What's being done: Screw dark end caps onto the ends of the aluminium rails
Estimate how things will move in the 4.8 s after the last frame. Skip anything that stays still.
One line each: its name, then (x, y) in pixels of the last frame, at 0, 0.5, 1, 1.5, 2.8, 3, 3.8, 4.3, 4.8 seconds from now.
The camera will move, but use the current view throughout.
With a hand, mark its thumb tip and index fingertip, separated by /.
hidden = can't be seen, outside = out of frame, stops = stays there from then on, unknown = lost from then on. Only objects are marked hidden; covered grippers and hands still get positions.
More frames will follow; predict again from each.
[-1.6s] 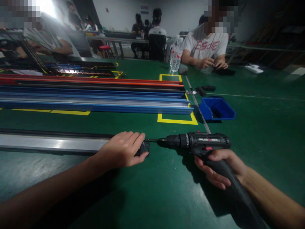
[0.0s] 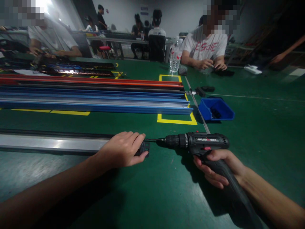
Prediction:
left hand: (146, 150)/(144, 138) (146, 150)/(144, 138) (146, 151)/(144, 138) (146, 150)/(144, 137) (146, 150)/(144, 138) (146, 150)/(144, 138) (145, 155)/(146, 136) stops

